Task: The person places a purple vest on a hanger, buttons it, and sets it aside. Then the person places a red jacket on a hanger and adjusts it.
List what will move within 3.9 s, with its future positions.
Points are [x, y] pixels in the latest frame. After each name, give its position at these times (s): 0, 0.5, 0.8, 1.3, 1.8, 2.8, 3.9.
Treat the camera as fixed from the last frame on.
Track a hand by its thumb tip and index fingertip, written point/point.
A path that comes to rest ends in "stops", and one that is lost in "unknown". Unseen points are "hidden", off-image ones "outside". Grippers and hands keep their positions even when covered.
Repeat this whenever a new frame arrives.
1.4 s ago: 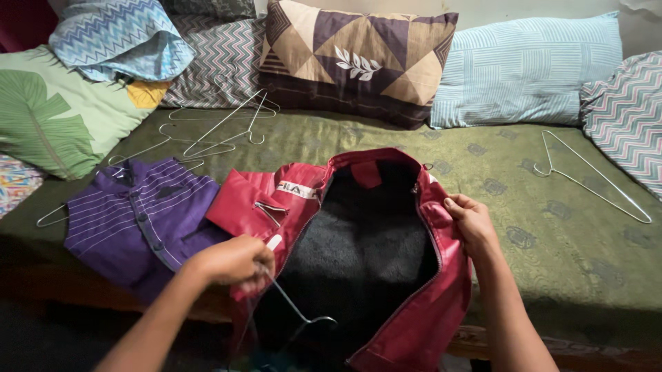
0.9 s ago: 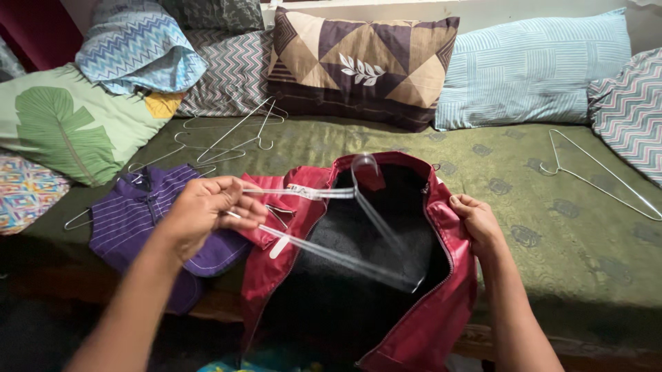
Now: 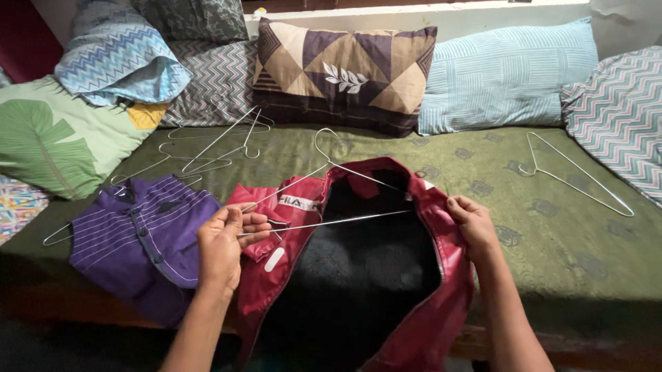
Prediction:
red jacket: [352, 263] [352, 270] [351, 271] [351, 271] [351, 271] [365, 265] [359, 276]
wire hanger: [326, 199] [343, 218] [346, 223] [349, 219] [354, 215] [382, 202] [383, 216]
left hand: [235, 206]/[253, 207] [280, 223]/[294, 226] [276, 233]/[290, 234] [284, 222]/[297, 226] [328, 262]/[312, 233] [326, 252]/[330, 243] [370, 212]/[361, 196]
right hand: [449, 200]/[442, 204] [412, 221]/[414, 218] [467, 219]/[467, 215] [370, 241]/[361, 228] [363, 240]/[353, 231] [371, 234]/[366, 230] [436, 233]/[432, 231]

